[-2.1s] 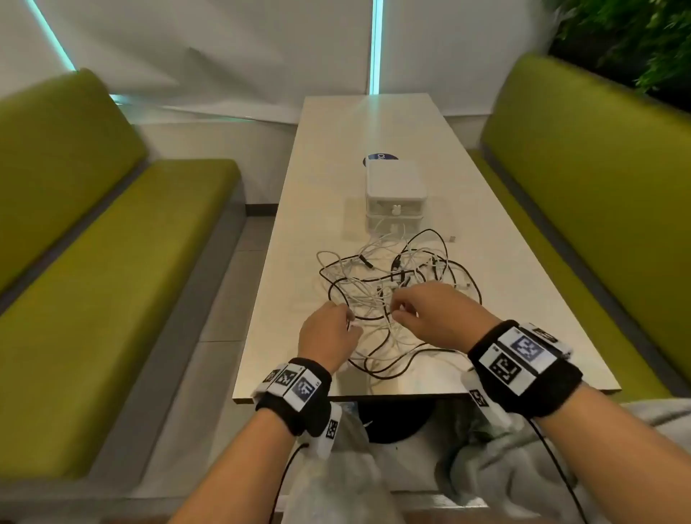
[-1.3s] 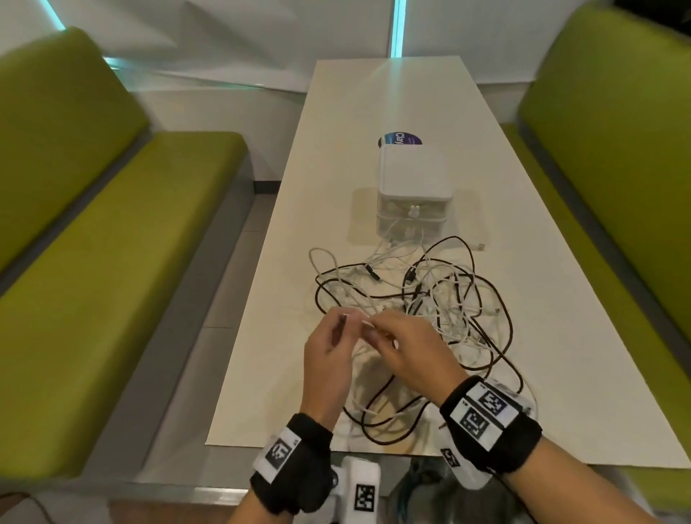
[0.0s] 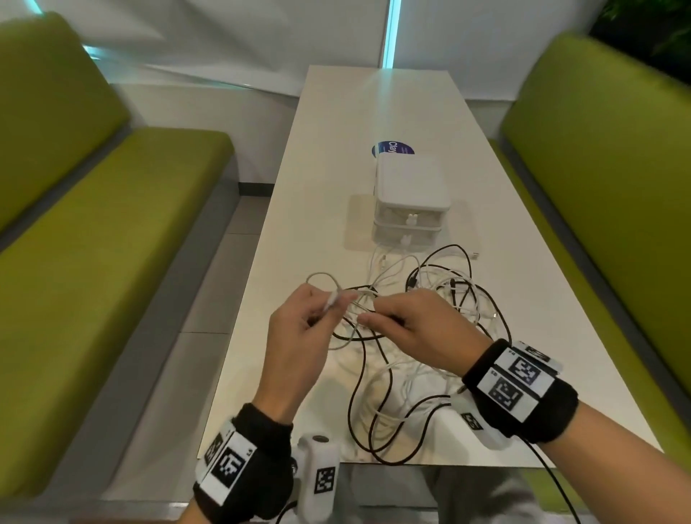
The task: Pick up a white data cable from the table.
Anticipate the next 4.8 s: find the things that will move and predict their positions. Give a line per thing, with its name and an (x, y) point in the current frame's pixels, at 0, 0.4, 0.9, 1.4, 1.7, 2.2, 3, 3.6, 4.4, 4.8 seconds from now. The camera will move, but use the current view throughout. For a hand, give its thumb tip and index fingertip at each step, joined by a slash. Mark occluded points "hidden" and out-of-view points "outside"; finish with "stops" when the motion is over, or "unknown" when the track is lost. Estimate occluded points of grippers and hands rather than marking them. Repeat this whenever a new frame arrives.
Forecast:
white data cable: (343, 300) (348, 311) (316, 330) (371, 322) (328, 305) (373, 320) (335, 308) (326, 237) (245, 253) (394, 306)
left hand: (346, 296)/(358, 294) (358, 301)/(354, 345) (269, 275)/(283, 246) (377, 316)/(373, 348) (291, 278)/(303, 326) (374, 323)/(385, 299) (320, 285)/(335, 275) (432, 278)/(417, 286) (346, 261)/(352, 271) (400, 309)/(422, 300)
right hand: (361, 316)/(393, 330) (362, 324)/(385, 337) (368, 321)/(392, 346) (369, 328)/(369, 342) (375, 319)/(389, 342) (370, 328)/(384, 348) (357, 322)/(386, 349) (390, 312)/(381, 324) (384, 295)/(367, 294) (389, 316)/(382, 315)

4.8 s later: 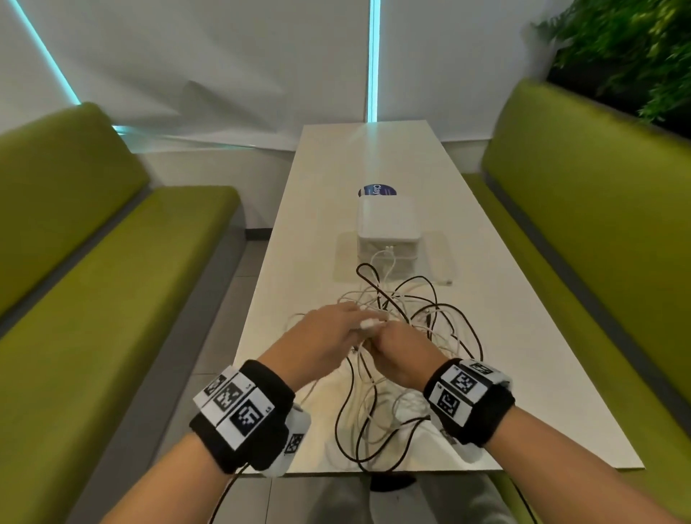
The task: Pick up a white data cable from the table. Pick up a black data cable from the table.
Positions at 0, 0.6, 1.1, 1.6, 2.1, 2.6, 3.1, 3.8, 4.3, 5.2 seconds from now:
white data cable: (367, 324) (302, 274) (316, 284) (299, 297) (277, 261) (293, 324) (244, 286) (227, 425) (179, 356) (311, 416)
left hand: (368, 324)/(388, 316) (339, 301)/(354, 302) (309, 269)/(327, 273) (362, 329)/(379, 312) (333, 294)/(348, 294) (366, 324)/(377, 304) (326, 270)/(336, 286) (261, 329)/(277, 346) (194, 340)/(205, 379) (340, 320)/(361, 357)
right hand: (365, 334)/(362, 335) (360, 326)/(378, 347) (371, 325)/(388, 343) (384, 341)/(368, 336) (382, 328)/(396, 347) (372, 327)/(372, 338) (377, 319)/(382, 332) (282, 418)/(286, 426) (277, 416)/(282, 416) (360, 343)/(361, 345)

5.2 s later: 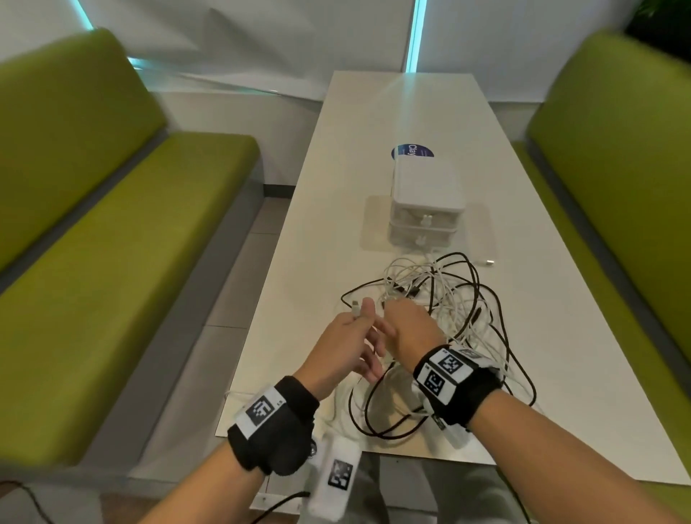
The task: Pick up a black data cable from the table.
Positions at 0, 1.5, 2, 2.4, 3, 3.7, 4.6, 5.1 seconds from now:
white data cable: (335, 394) (272, 426) (186, 474) (378, 423) (383, 472) (337, 396) (347, 422) (379, 460)
white data cable: hidden hidden hidden (419, 437) (396, 384) (363, 367) (388, 342) (433, 372)
left hand: (374, 295)/(392, 337) (406, 312)/(419, 337) (373, 303)/(387, 326) (360, 305)/(377, 336) (396, 320)/(370, 338) (349, 272)/(358, 327) (350, 292)/(364, 274) (408, 354)/(444, 345)
right hand: (388, 318)/(388, 321) (386, 408)/(372, 399) (347, 435)/(339, 449) (404, 443)/(401, 449) (400, 370)/(386, 354) (383, 375)/(413, 400) (392, 332)/(405, 354) (411, 329)/(410, 355)

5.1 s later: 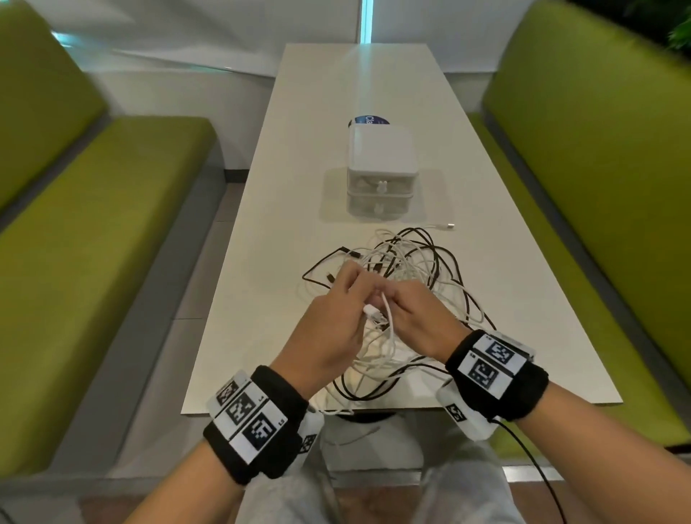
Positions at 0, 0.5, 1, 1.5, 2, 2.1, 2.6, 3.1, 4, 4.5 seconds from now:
white data cable: (337, 408) (363, 358) (340, 394) (351, 394) (349, 392) (346, 391) (321, 379) (329, 362) (339, 326) (328, 309)
white data cable: (387, 324) (361, 375) (392, 346) (361, 329) (412, 346) (425, 377) (382, 311) (437, 288) (388, 209) (354, 208)
left hand: (361, 307)/(395, 295) (399, 318)/(414, 349) (363, 285)/(369, 311) (371, 292)/(370, 314) (384, 289)/(372, 321) (385, 289)/(373, 317) (381, 294)/(350, 319) (381, 265)/(385, 283) (361, 217)/(377, 216) (324, 182)/(341, 195)
right hand: (365, 287)/(367, 312) (370, 309)/(362, 302) (376, 312)/(368, 305) (380, 321)/(372, 313) (369, 291)/(367, 274) (368, 288)/(370, 261) (377, 253)/(375, 273) (384, 247)/(386, 261) (380, 270)/(387, 288) (371, 267)/(369, 273)

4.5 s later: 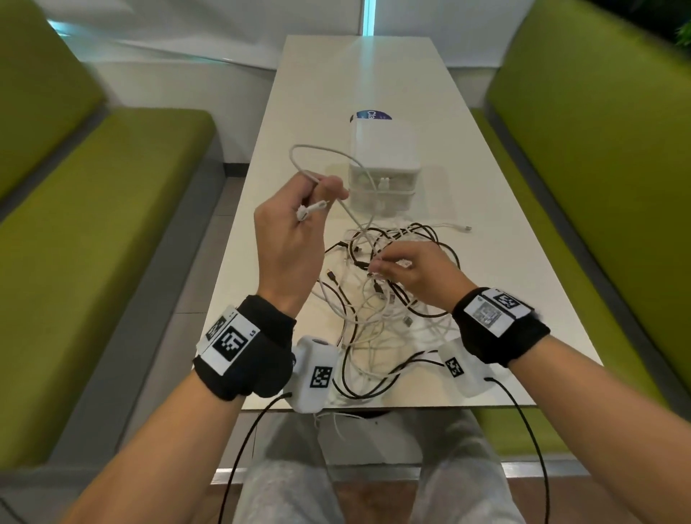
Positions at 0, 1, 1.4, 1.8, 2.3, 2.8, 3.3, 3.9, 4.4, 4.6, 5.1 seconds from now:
white data cable: (329, 308) (313, 362) (320, 388) (313, 398) (307, 422) (310, 420) (310, 418) (317, 421) (310, 409) (309, 395) (341, 327)
white data cable: (356, 205) (372, 357) (359, 386) (351, 414) (351, 444) (345, 435) (387, 436) (352, 467) (354, 491) (366, 494) (345, 332)
left hand: (326, 179)/(344, 193) (351, 228)/(353, 288) (356, 229)/(369, 305) (354, 231)/(376, 315) (340, 222)/(374, 315) (307, 208)/(370, 315) (311, 214)/(371, 316) (326, 212)/(372, 308) (294, 195)/(357, 298) (308, 209)/(361, 303) (334, 238)/(380, 303)
right hand: (372, 265)/(371, 271) (394, 376)/(387, 376) (393, 384)/(387, 373) (377, 411)/(382, 396) (382, 434)/(388, 445) (362, 421)/(374, 432) (411, 404)/(429, 415) (372, 447)/(360, 452) (353, 483)/(336, 455) (356, 437)/(333, 390) (334, 339)/(339, 372)

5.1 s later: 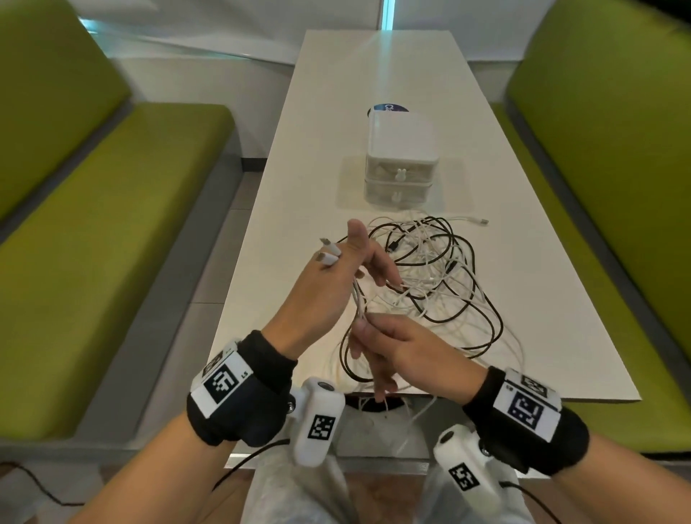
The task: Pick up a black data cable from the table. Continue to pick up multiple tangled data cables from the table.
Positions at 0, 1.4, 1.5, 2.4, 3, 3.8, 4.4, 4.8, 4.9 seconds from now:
white data cable: (358, 308) (321, 334) (322, 339) (341, 344) (319, 337) (317, 257) (268, 229) (385, 288) (384, 282)
white data cable: (363, 313) (328, 343) (329, 345) (348, 329) (322, 342) (319, 251) (269, 222) (388, 285) (387, 279)
black data cable: (348, 357) (348, 357) (349, 344) (350, 326) (344, 338) (358, 284) (347, 220) (312, 257) (314, 255)
tangle of black and white cables: (432, 270) (432, 270) (432, 270) (432, 270) (410, 268) (426, 255) stops
left hand: (355, 220)/(397, 286) (322, 231)/(349, 278) (323, 234)/(349, 276) (355, 235)/(364, 245) (321, 210)/(339, 233) (332, 228)/(336, 257) (274, 191)/(296, 216) (382, 270)/(389, 264) (389, 255)/(379, 269)
right hand: (351, 320)/(356, 353) (351, 274)/(359, 279) (355, 276)/(358, 281) (355, 265)/(347, 261) (436, 235)/(431, 214) (372, 287)/(402, 298) (398, 264)/(412, 281) (382, 281)/(384, 289) (374, 281)/(380, 289)

